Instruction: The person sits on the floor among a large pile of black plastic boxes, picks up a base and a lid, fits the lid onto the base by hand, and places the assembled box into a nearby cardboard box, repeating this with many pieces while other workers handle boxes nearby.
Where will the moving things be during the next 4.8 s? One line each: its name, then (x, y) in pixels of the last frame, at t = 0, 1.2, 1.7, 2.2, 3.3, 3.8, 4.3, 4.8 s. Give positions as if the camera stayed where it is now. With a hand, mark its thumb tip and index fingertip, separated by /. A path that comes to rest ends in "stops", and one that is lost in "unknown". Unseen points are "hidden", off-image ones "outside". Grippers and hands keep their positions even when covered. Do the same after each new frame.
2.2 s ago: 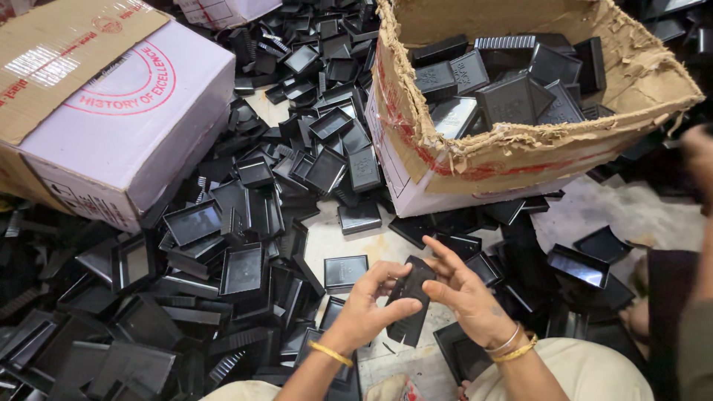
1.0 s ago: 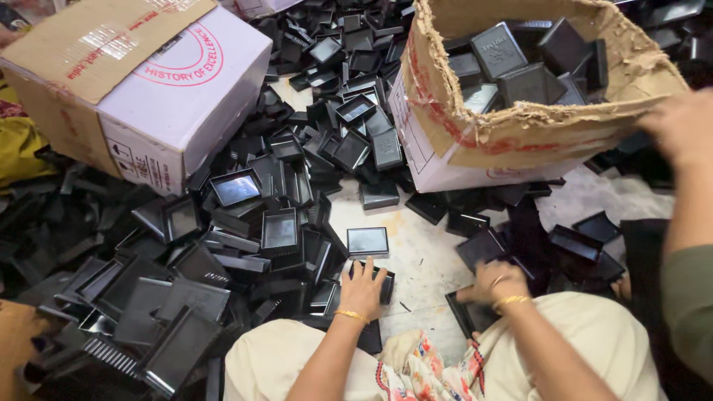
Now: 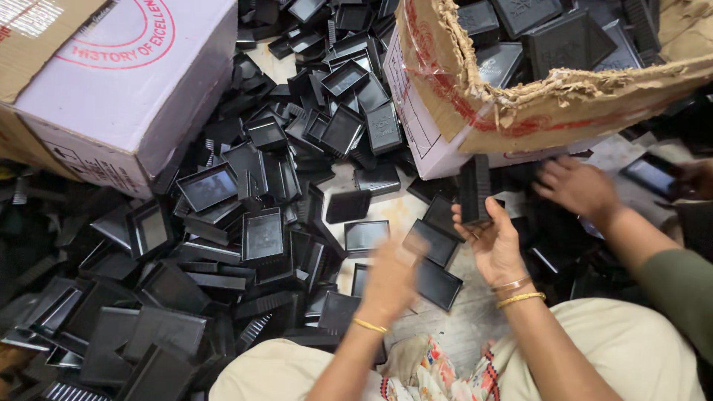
black plastic box base: (476, 192) (434, 226) (421, 226) (504, 62) stops
black plastic box lid: (413, 245) (423, 221) (421, 220) (504, 60) stops
black plastic box base: hidden hidden (433, 248) (422, 261) (404, 238) (407, 234) (397, 231) (561, 12)
black plastic box lid: hidden hidden hidden hidden (386, 226) (400, 227) (398, 223) (561, 8)
left hand: (410, 271)/(415, 240) (429, 255)/(424, 217) (409, 243)/(398, 223) (371, 103)/(366, 79) (392, 243)/(374, 213) (415, 265)/(407, 228) (388, 247)/(377, 230) (399, 72)/(401, 45)
right hand: (488, 181)/(465, 186) (422, 250)/(439, 188) (423, 215)/(421, 196) (397, 281)/(406, 240) (412, 225)/(407, 184) (407, 242)/(400, 185) (392, 211)/(386, 201) (403, 274)/(404, 257)

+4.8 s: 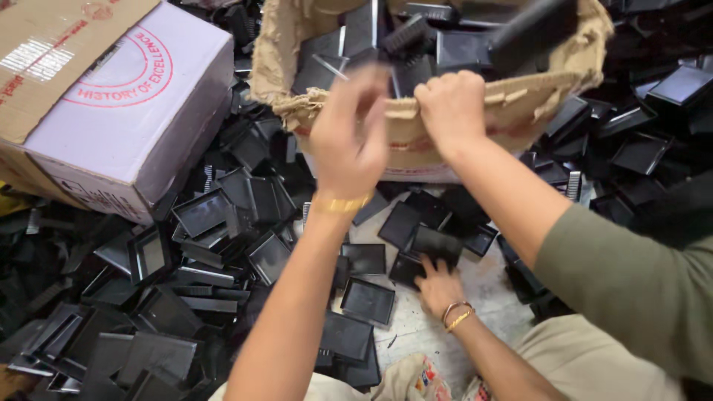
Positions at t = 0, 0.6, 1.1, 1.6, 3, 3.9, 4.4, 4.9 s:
black plastic box base: (410, 271) (431, 238) (390, 254) (396, 258) (424, 258) (396, 265) stops
black plastic box lid: hidden hidden hidden (333, 244) (334, 243) (388, 254) stops
left hand: (379, 103)/(378, 79) (381, 266)/(372, 220) (388, 276)/(386, 238) (394, 281)/(386, 244) (355, 265)/(361, 233) (383, 294)/(369, 259) (382, 296)/(366, 260) (377, 297)/(364, 262)
right hand: (404, 295)/(406, 277) (412, 238)/(442, 195) (386, 275)/(387, 211) (388, 272)/(393, 207) (409, 260)/(417, 224) (414, 277)/(412, 214) (415, 282)/(417, 215) (414, 286)/(420, 216)

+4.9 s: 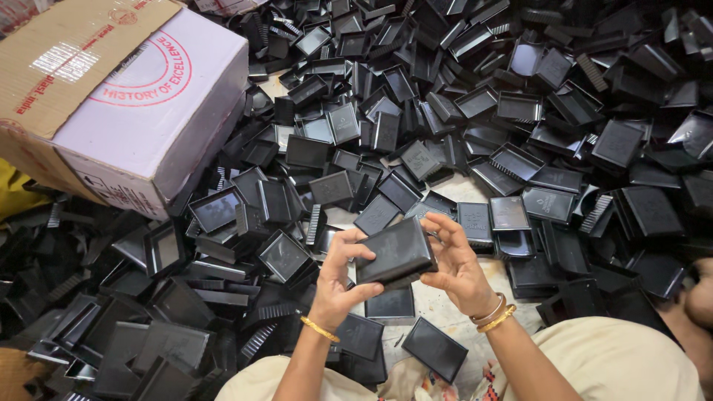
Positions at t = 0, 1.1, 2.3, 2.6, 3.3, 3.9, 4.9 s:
open torn cardboard box: (546, 141) (546, 141) (546, 141) (546, 141) (546, 141) (501, 96) (503, 18)
black plastic box base: (399, 261) (401, 260) (404, 258) (393, 269) (387, 259) (460, 370) hidden
black plastic box lid: (393, 251) (395, 252) (403, 252) (392, 264) (385, 254) (458, 366) hidden
left hand: (383, 292)/(371, 257) (381, 294)/(377, 258) (403, 277)/(378, 257) (394, 281)/(361, 277) (384, 273)/(369, 260) (448, 385)/(463, 354) (428, 199)/(415, 160)
right hand: (419, 281)/(426, 214) (420, 279)/(426, 214) (412, 254)/(411, 236) (403, 276)/(397, 258) (405, 265)/(415, 227) (499, 213)/(473, 188) (413, 279)/(410, 218)

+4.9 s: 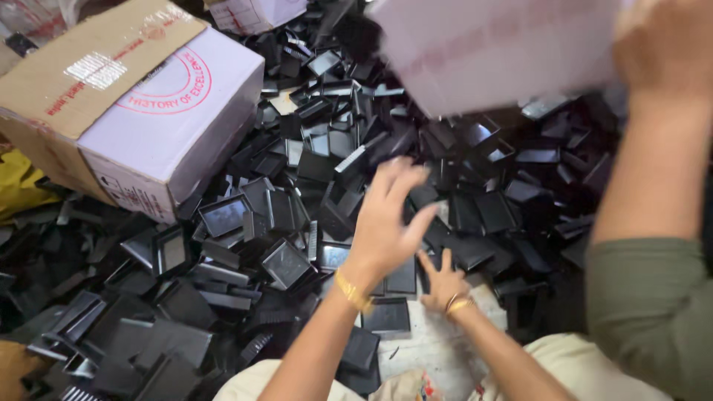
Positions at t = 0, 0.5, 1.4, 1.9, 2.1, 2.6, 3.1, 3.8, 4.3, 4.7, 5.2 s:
black plastic box base: (432, 271) (425, 282) (439, 275) (415, 277) (417, 286) (418, 285) (441, 276) (436, 279) (407, 277) (415, 272) (408, 282)
black plastic box lid: hidden (408, 286) (436, 268) (414, 270) (414, 280) (413, 283) hidden hidden hidden hidden hidden
black plastic box lid: hidden hidden hidden hidden hidden hidden hidden (308, 257) (388, 272) (407, 267) (408, 275)
left hand: (430, 214)/(420, 177) (420, 301)/(411, 260) (421, 312)/(404, 270) (390, 289)/(385, 274) (379, 280)/(381, 278) (427, 317)/(410, 267) (338, 258)/(336, 251) (335, 296)/(333, 295) (390, 289)/(369, 275) (410, 304)/(404, 271) (397, 298)/(387, 274)
right hand: (412, 294)/(411, 234) (429, 287)/(431, 257) (462, 267)/(457, 241) (438, 277)/(438, 252) (427, 294)/(423, 265) (412, 292)/(413, 250) (452, 239)/(438, 237) (436, 245)/(427, 243) (410, 267)/(400, 250) (421, 284)/(423, 233) (418, 282)/(417, 267)

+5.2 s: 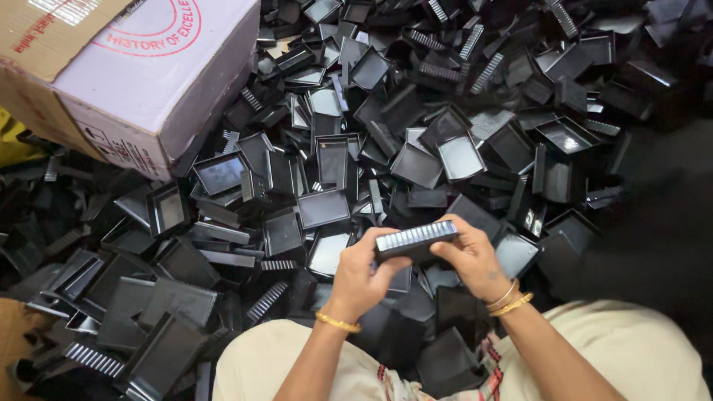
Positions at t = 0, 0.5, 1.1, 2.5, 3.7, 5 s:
black plastic box base: (417, 244) (303, 220) hidden hidden hidden hidden
black plastic box lid: (417, 236) (303, 215) hidden hidden hidden hidden
black plastic box base: hidden (422, 303) (480, 231) (471, 267) (473, 282) (437, 259)
black plastic box lid: hidden hidden (396, 269) (460, 266) (468, 277) (428, 262)
left hand: (406, 260)/(396, 235) (296, 221)/(289, 219) (396, 269)/(397, 255) (458, 318)/(457, 283) (483, 320)/(446, 258) (445, 294)/(416, 263)
right hand: (427, 244)/(425, 229) (433, 313)/(428, 286) (513, 212)/(477, 202) (537, 238)/(472, 215) (525, 221)/(493, 244) (440, 244)/(433, 220)

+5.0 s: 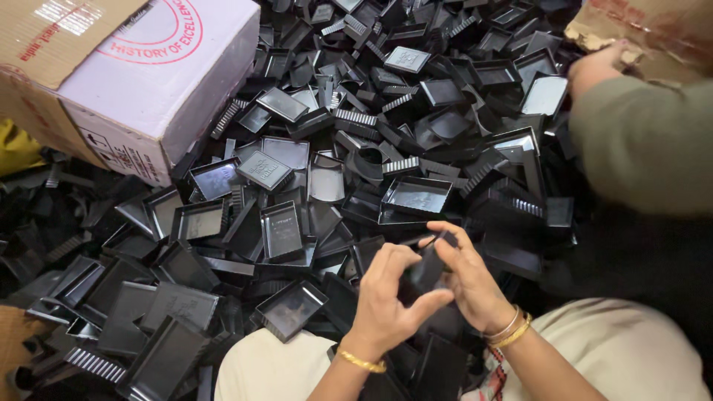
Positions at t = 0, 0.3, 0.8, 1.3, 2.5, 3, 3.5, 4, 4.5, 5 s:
black plastic box base: (437, 262) (441, 294) (464, 320) (437, 314) (442, 318) (442, 309) (427, 325) (508, 361) outside outside
black plastic box lid: (428, 265) (431, 290) (392, 336) (421, 321) (417, 326) (436, 303) (427, 317) (505, 358) outside outside
glossy black plastic box half: hidden hidden hidden hidden hidden hidden hidden (366, 336) (313, 345) (320, 387)
black plastic box half: hidden hidden hidden hidden hidden hidden hidden (423, 297) (423, 296) (465, 325)
left hand: (445, 296)/(415, 265) (438, 338)/(420, 262) (413, 366)/(381, 278) (433, 359)/(416, 287) (426, 371)/(418, 311) (439, 370)/(409, 304) (408, 355)/(398, 335) (395, 380)/(392, 342) (296, 382)/(277, 327) outside/(293, 360)
right hand: (439, 247)/(431, 224) (432, 310)/(428, 251) (487, 317)/(468, 253) (444, 342)/(439, 276) (441, 362)/(450, 292) (461, 304)/(457, 260) (456, 320)/(455, 298) (520, 326)/(512, 308) (467, 347)/(430, 312) (458, 364)/(450, 310)

